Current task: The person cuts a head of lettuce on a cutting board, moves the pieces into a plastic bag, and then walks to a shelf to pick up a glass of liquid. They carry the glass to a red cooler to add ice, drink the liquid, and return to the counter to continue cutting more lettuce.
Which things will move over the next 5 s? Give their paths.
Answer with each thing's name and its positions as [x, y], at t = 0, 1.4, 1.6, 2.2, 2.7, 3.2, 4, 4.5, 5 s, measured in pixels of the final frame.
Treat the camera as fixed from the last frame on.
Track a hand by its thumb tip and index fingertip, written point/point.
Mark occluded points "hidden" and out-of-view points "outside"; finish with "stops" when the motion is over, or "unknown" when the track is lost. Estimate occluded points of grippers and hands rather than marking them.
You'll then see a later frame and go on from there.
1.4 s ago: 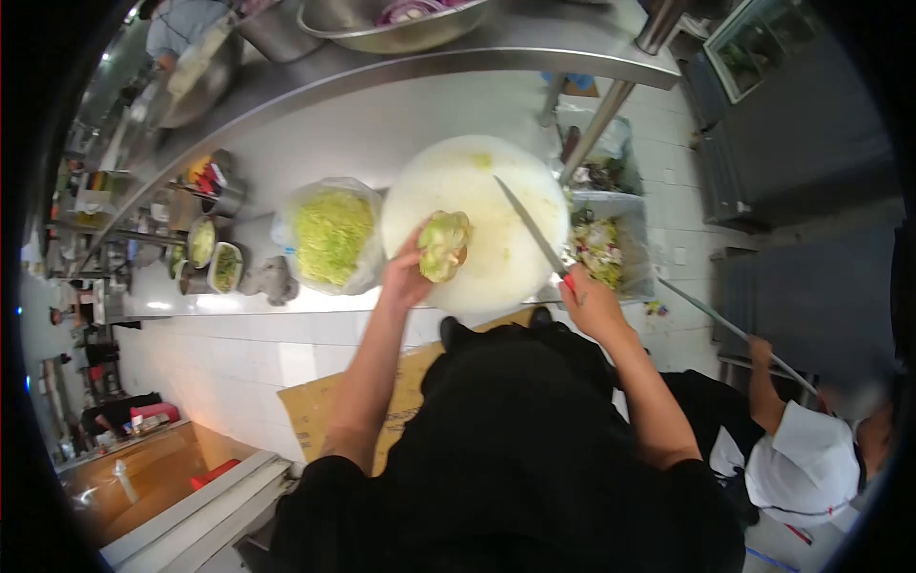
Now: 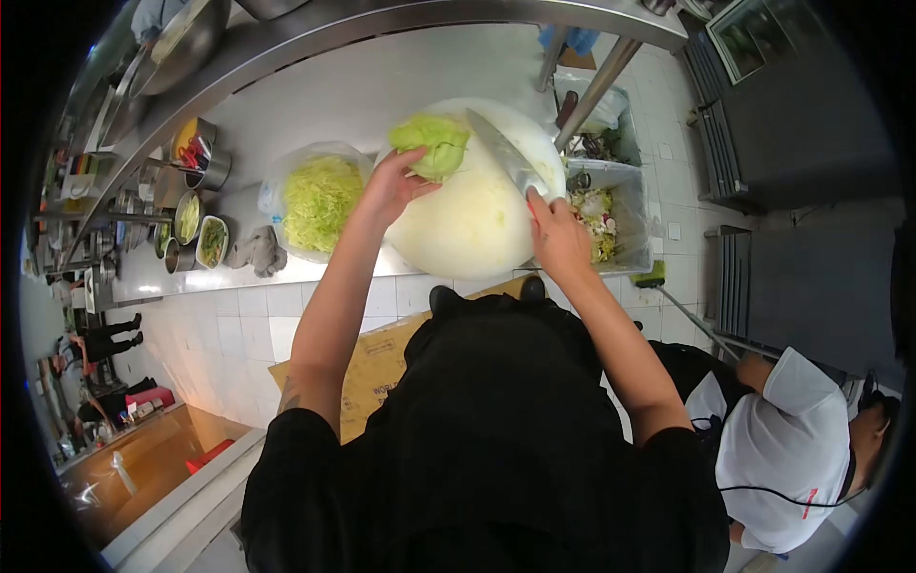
red-handled chef's knife: [507, 155] [519, 178] [516, 195] [467, 228] [482, 234] [571, 237] [555, 214] [499, 205] [526, 239]
head of lettuce: [431, 146] [454, 194] [450, 200] [456, 199] [452, 194] [396, 128] [409, 143] stops
left hand: [422, 148]/[425, 144] [442, 226]/[432, 208] [441, 230]/[429, 206] [451, 219]/[441, 205] [441, 218]/[417, 174] [422, 163]/[452, 128] [460, 218]/[462, 179] [479, 213]/[464, 196] [464, 207]/[452, 200]
right hand: [537, 223]/[536, 195] [546, 235]/[553, 207] [544, 244]/[553, 230] [520, 280]/[537, 276] [532, 282]/[546, 275] [603, 299]/[612, 294] [555, 269]/[562, 259] [533, 255]/[540, 249] [554, 297]/[559, 287]

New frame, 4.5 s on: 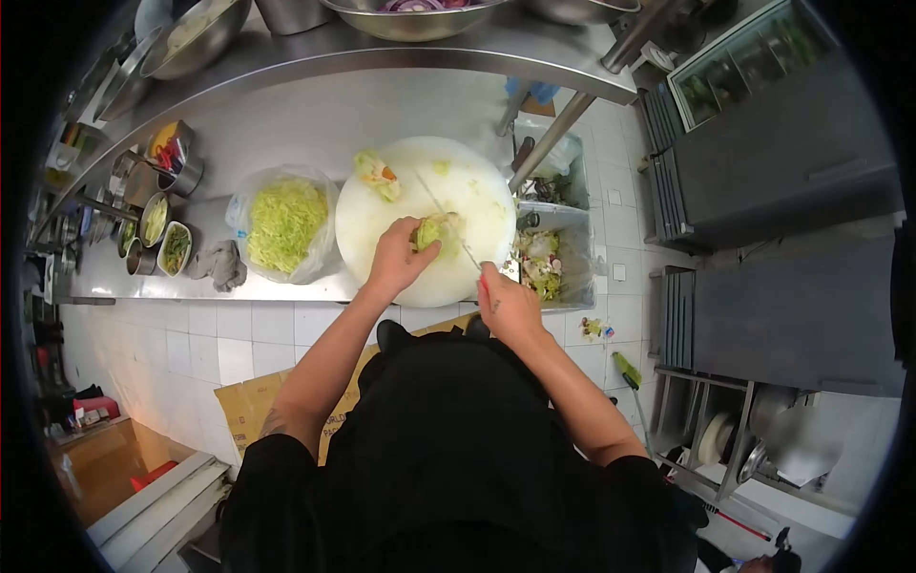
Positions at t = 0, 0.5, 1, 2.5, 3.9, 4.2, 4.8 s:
red-handled chef's knife: [457, 235] [477, 270] [534, 250] [555, 260] [502, 253] [496, 243] [487, 285]
head of lettuce: [376, 175] [376, 175] [376, 175] [376, 175] [377, 213] [410, 227] [447, 239]
lettuce half: [437, 233] [423, 234] [387, 214] [500, 253] [413, 152] stops
left hand: [436, 245]/[422, 228] [422, 238]/[411, 231] [390, 238]/[392, 208] [506, 255]/[497, 243] [368, 202]/[368, 189] [398, 225]/[395, 221] [436, 235]/[428, 237]
right hand: [484, 284]/[489, 279] [501, 324]/[506, 315] [533, 310]/[542, 295] [562, 321]/[569, 296] [516, 305]/[522, 293] [512, 297]/[520, 294] [518, 339]/[520, 323]

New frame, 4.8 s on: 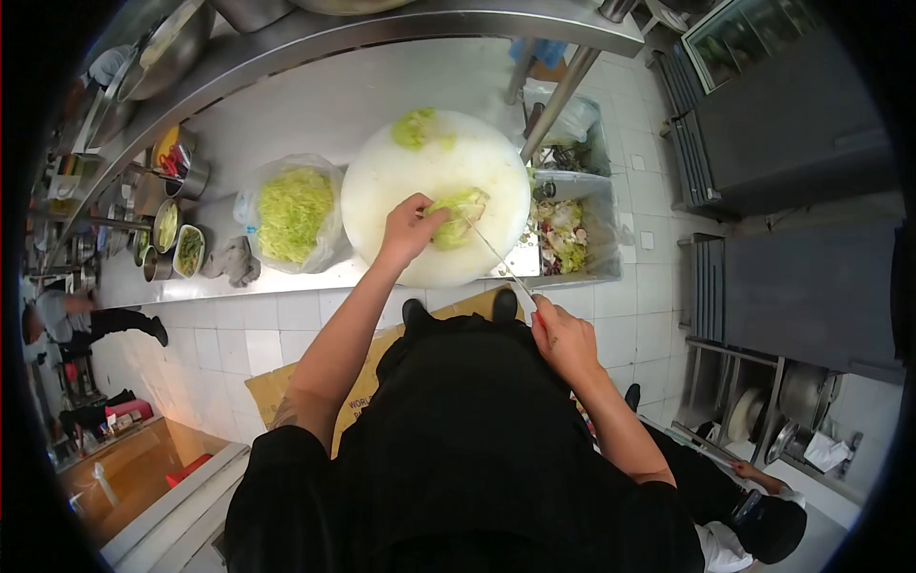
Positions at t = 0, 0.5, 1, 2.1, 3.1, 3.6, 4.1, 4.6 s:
red-handled chef's knife: [501, 262] [495, 238] [515, 236] [524, 248] [421, 211] [568, 246] [521, 233] [549, 242]
head of lettuce: [457, 216] [471, 220] [454, 220] [423, 222] [450, 227] [475, 222] [419, 225] [442, 226]
left hand: [445, 212]/[437, 215] [463, 216]/[452, 225] [438, 224]/[434, 224] [378, 227]/[357, 187] [449, 239]/[418, 213] [468, 240]/[446, 203] [420, 234]/[404, 186] [462, 210]/[458, 161]
right hand: [536, 319]/[538, 302] [526, 306]/[531, 291] [537, 288]/[544, 293] [542, 306]/[552, 305] [497, 271]/[490, 239] [573, 289]/[577, 276] [541, 285]/[547, 282] [565, 297]/[567, 293]

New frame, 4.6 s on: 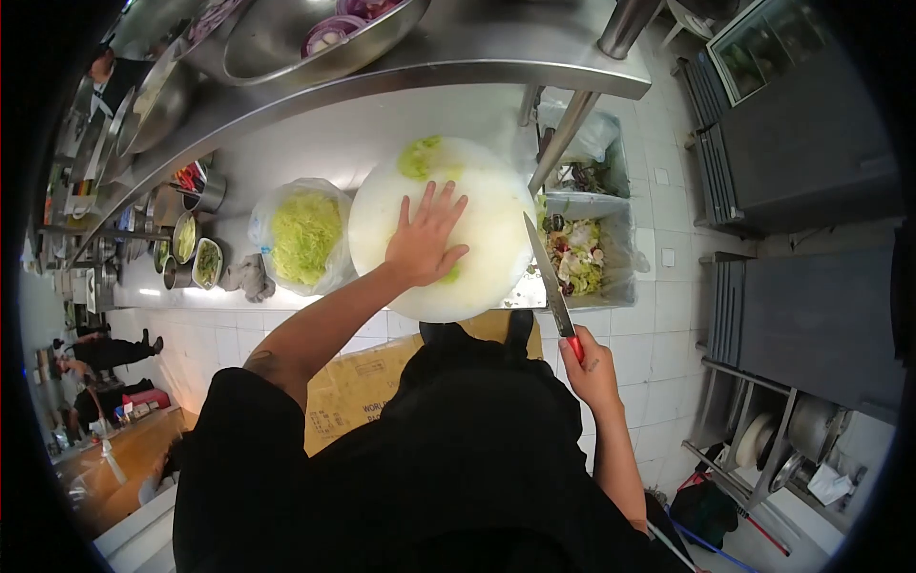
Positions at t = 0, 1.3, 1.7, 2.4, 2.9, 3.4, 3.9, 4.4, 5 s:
red-handled chef's knife: [551, 284] [474, 267] [476, 262] [463, 265] [457, 264] [453, 256] [451, 265] stops
left hand: [464, 247]/[461, 197] [429, 277]/[444, 266] [424, 278]/[445, 267] [422, 277]/[446, 268] [422, 276]/[446, 269] [422, 277]/[440, 269] [422, 276]/[439, 267] stops
right hand: [563, 341]/[567, 335] [518, 319]/[522, 313] [516, 311]/[524, 303] [508, 317]/[514, 310] [498, 316]/[506, 307] [493, 309]/[504, 304] [490, 314]/[501, 308] [485, 313]/[496, 308] [480, 314]/[491, 306]

